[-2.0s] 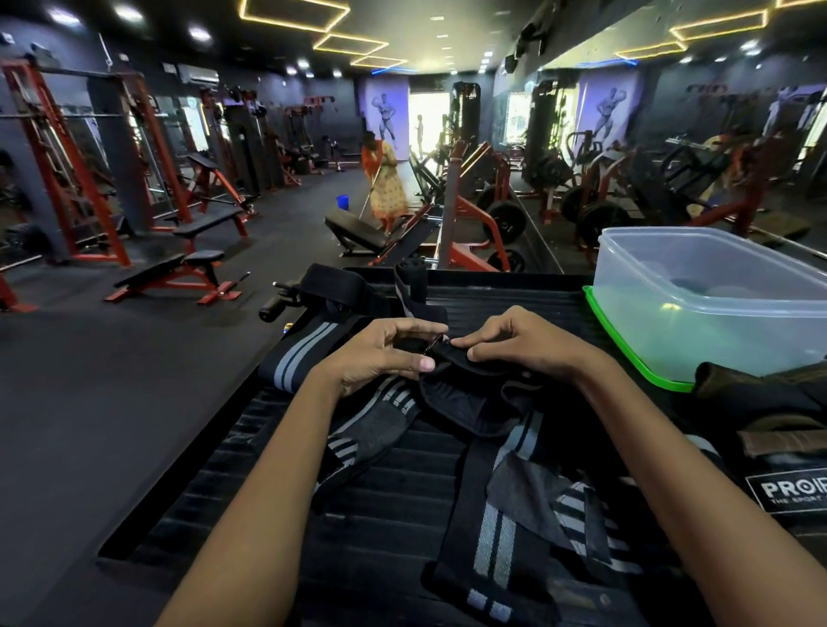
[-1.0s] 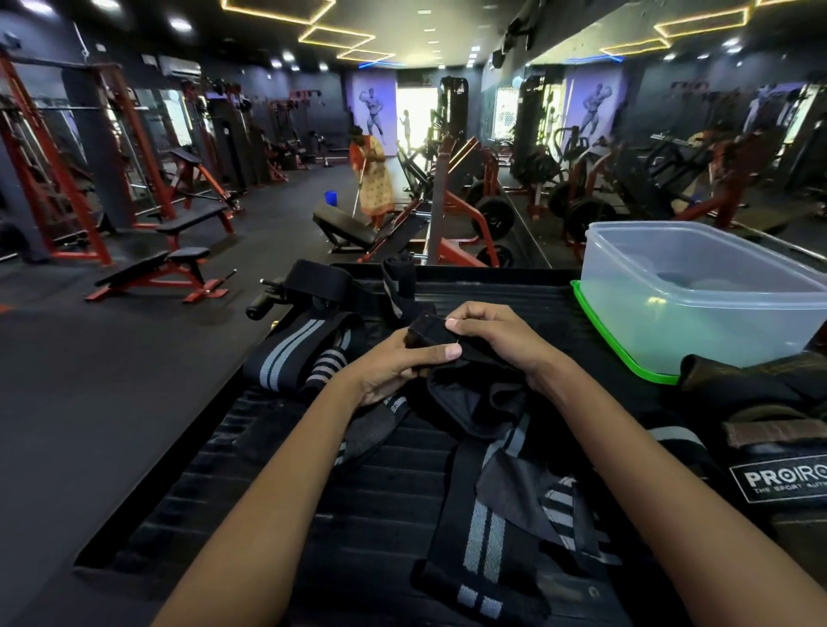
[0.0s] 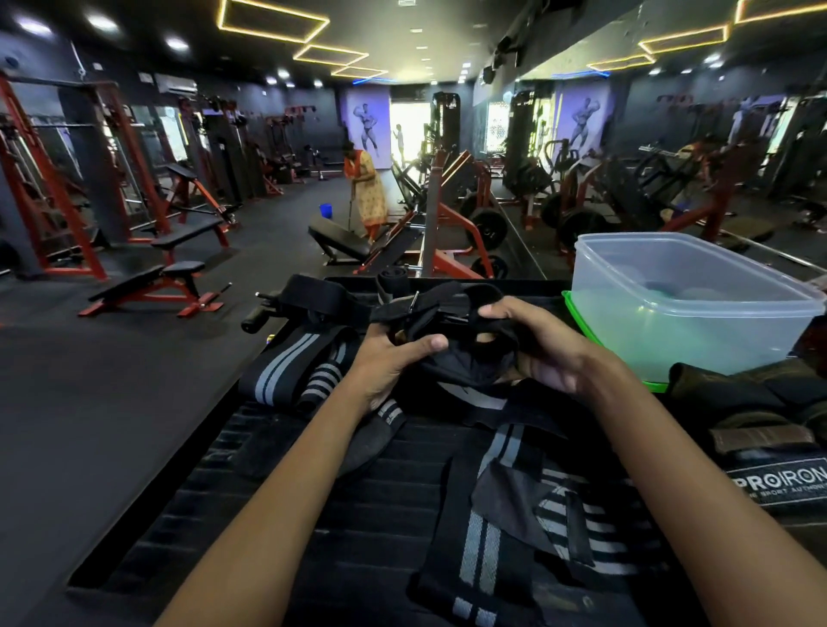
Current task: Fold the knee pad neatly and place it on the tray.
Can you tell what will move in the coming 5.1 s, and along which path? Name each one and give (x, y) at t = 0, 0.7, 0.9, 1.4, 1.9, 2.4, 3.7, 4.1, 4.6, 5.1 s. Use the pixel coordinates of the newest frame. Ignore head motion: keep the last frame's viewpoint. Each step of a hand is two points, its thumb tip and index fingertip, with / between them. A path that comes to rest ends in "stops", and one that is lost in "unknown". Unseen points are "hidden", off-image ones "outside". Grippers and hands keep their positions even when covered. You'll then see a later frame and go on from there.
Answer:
black padded strap with logo: (455, 334) (454, 329) (450, 329) (445, 334) (436, 343) (463, 329) (400, 311) (402, 323) (423, 306) (455, 325)
left hand: (447, 345)/(426, 314) (451, 340)/(444, 308) (441, 321)/(444, 308) (453, 317)/(447, 312) (468, 363)/(463, 338) (464, 351)/(447, 328) (376, 302)/(377, 290) (371, 318)/(401, 306) (419, 319)/(444, 315) (462, 321)/(449, 312)
right hand: (480, 308)/(472, 319) (467, 311)/(460, 313) (463, 308)/(458, 311) (459, 321)/(453, 329) (433, 320)/(437, 275) (528, 252)/(523, 298) (458, 338)/(455, 339) (440, 335)/(433, 338) (454, 301)/(443, 304) (479, 310)/(490, 290)

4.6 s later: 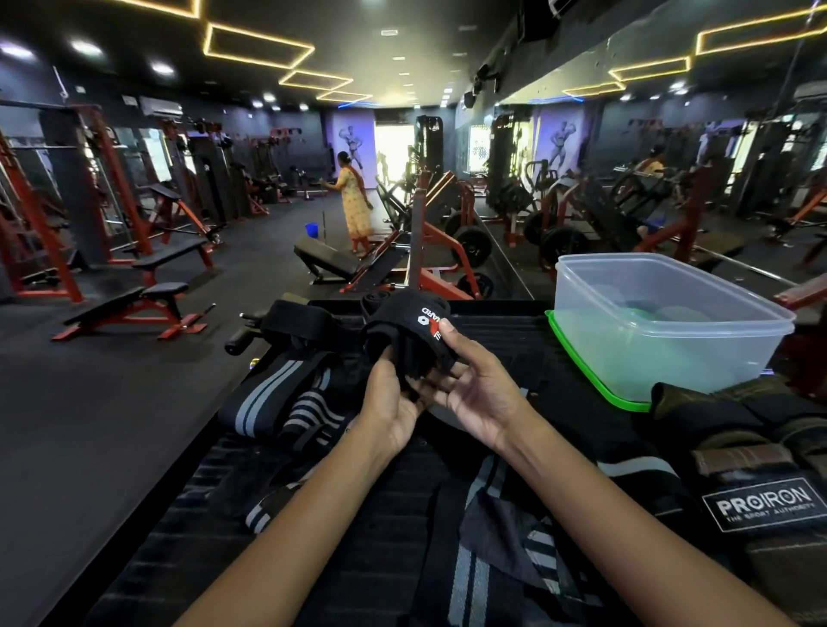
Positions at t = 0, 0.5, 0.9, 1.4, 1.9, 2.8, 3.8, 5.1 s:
black padded strap with logo: (407, 332) (439, 350) (462, 356) (547, 357) (587, 363) (600, 377) (408, 386) (140, 550)
left hand: (403, 344)/(429, 340) (445, 347)/(433, 337) (407, 325)/(434, 326) (517, 373)/(511, 341) (567, 449)/(533, 360) (630, 429)/(579, 341) (420, 424)/(381, 352) (80, 561)/(137, 490)
right hand: (437, 327)/(426, 330) (462, 335)/(473, 314) (483, 334)/(484, 308) (577, 356)/(576, 329) (619, 363)/(621, 338) (637, 373)/(646, 348) (423, 376)/(427, 349) (126, 547)/(160, 516)

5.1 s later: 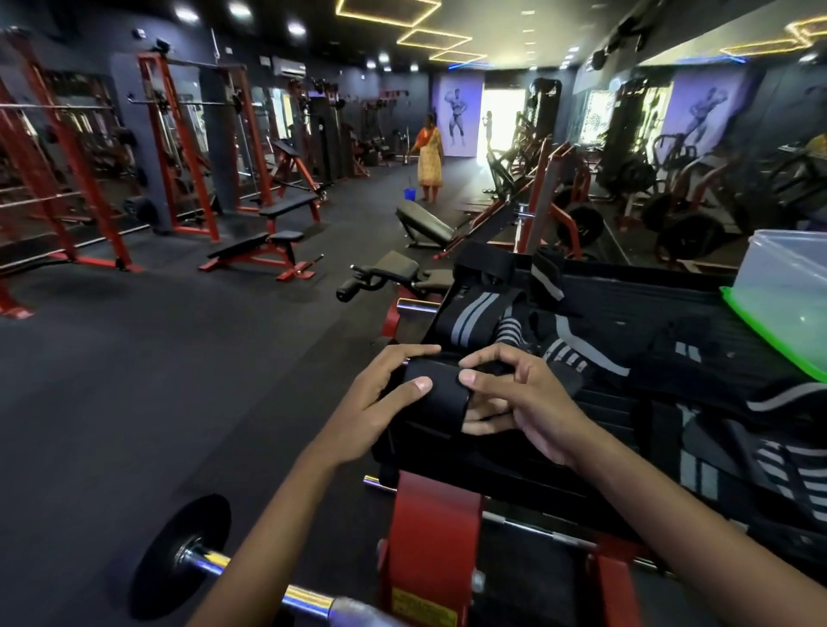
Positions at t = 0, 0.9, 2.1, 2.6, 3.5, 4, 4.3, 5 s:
looped black wrap with two grey stripes: (476, 318) (476, 318) (476, 318) (476, 318) (476, 318) (488, 318) (499, 326) (519, 318)
black wrap with grey-banded end: (562, 362) (611, 358) (625, 370) (638, 334) (615, 331) (602, 334) stops
long black wrap with two grey stripes: (717, 455) (719, 453) (720, 480) (704, 461) (702, 410) (670, 381) (670, 378) (649, 382)
left hand: (431, 382)/(440, 351) (618, 380)/(604, 329) (625, 339)/(606, 335) (704, 391)/(646, 345) (642, 361)/(610, 337) (518, 325)/(486, 283) (519, 335)/(515, 302) (567, 318)/(533, 299)
right hand: (459, 380)/(461, 370) (597, 389)/(616, 377) (653, 441)/(668, 378) (627, 404)/(647, 343) (693, 420)/(657, 361) (663, 349)/(645, 326) (663, 346)/(647, 335) (615, 360)/(606, 328)

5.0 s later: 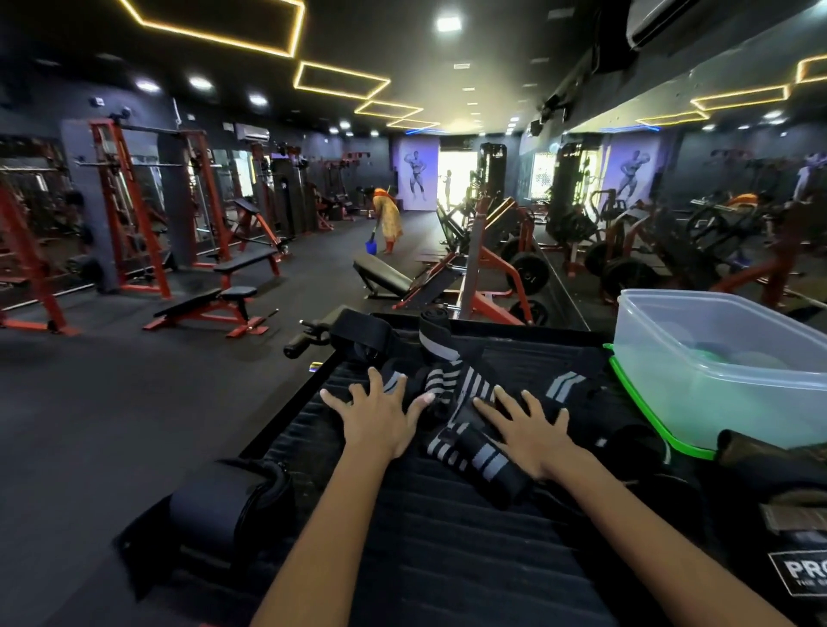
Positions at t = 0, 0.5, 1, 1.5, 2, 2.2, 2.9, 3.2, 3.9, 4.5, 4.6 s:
black padded strap with logo: (360, 336) (360, 336) (360, 336) (360, 336) (360, 336) (356, 329) (444, 314) (508, 294) (481, 381) (496, 401) (498, 402)
looped black wrap with two grey stripes: (377, 394) (367, 399) (363, 400) (365, 403) (375, 378) (379, 375) (396, 363) (375, 380) stops
black wrap with one grey stripe: (442, 340) (436, 333) (454, 318) (563, 377) (551, 362) stops
left hand: (425, 392)/(400, 370) (420, 381)/(399, 348) (418, 381)/(397, 350) (421, 379)/(400, 352) (385, 365)/(368, 354) (369, 364)/(351, 345) (397, 345)/(397, 346) (437, 322)/(485, 360) (473, 355)/(483, 338) (494, 372)/(501, 357) (498, 371)/(503, 357)
right hand: (475, 436)/(474, 398) (444, 348)/(459, 330) (486, 320)/(483, 313) (590, 384)/(603, 381) (410, 354)/(411, 334) (364, 339)/(374, 311) (468, 324)/(474, 318) (537, 311)/(540, 304) (538, 376)/(545, 383) (524, 399)/(520, 376) (524, 400)/(523, 374)

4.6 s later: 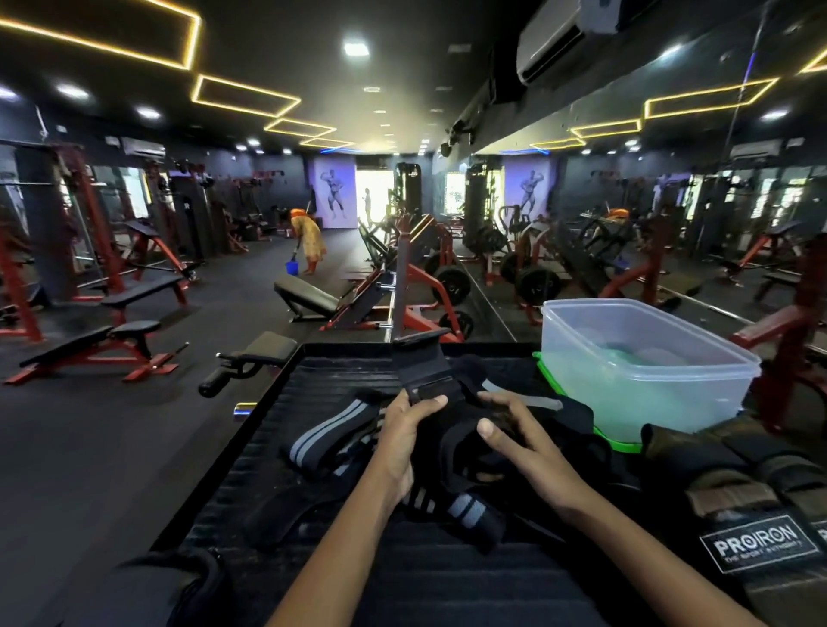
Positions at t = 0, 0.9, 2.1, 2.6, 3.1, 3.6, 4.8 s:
black padded strap with logo: (452, 433) (469, 434) (497, 401) (499, 391) stops
black wrap with grey-banded end: (423, 498) (423, 498) (423, 498) (423, 498) (423, 498) (397, 477) (351, 501)
left hand: (448, 399)/(451, 384) (465, 405)/(469, 391) (474, 408)/(465, 390) (465, 369)/(439, 377) (412, 361)/(412, 358) (405, 354)/(395, 354) (472, 365)/(491, 359)
right hand: (478, 428)/(473, 399) (483, 458)/(470, 401) (519, 387)/(502, 388) (545, 372)/(523, 358) (548, 382)/(541, 385) (533, 397)/(526, 408) (553, 375)/(513, 377)

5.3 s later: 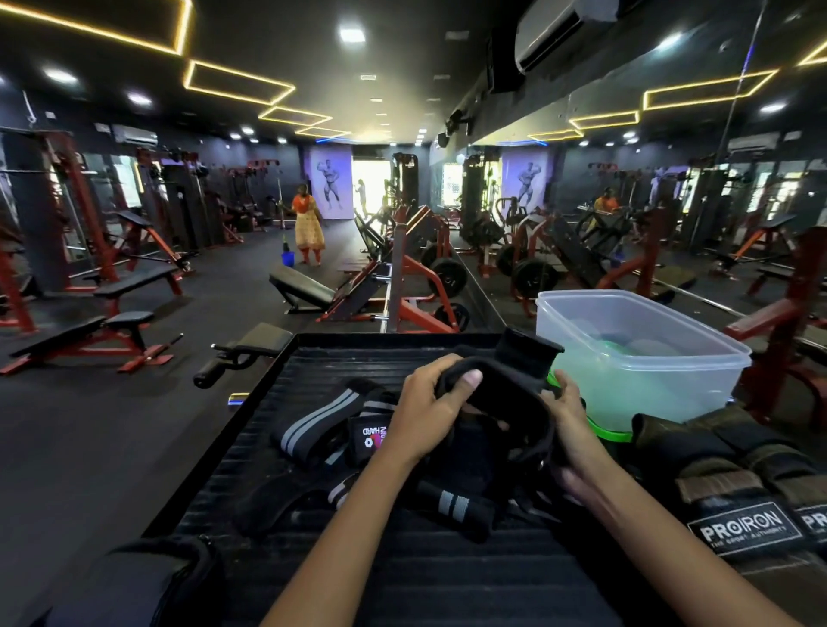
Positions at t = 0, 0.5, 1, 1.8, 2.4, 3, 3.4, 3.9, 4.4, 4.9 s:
black padded strap with logo: (504, 401) (498, 404) (500, 404) (504, 396) (513, 391) (527, 377) (548, 351) (560, 348) (526, 363) (488, 366)
black wrap with grey-banded end: (346, 485) (346, 485) (346, 485) (346, 485) (400, 530) (432, 536) (401, 521) (398, 530) stops
left hand: (482, 368)/(483, 375) (481, 376)/(477, 380) (457, 397)/(456, 406) (451, 400)/(445, 373) (414, 430)/(444, 407) (396, 385)/(422, 382) (350, 376)/(345, 384) (441, 360)/(441, 337) (448, 372)/(438, 372) (367, 328)/(390, 304)
right hand: (509, 388)/(523, 360) (533, 386)/(493, 368) (522, 425)/(486, 372) (523, 391)/(535, 363) (539, 373)/(559, 354) (558, 362)/(573, 357) (585, 336)/(604, 321) (588, 331)/(602, 315) (559, 350)/(566, 336) (518, 353)/(528, 339)

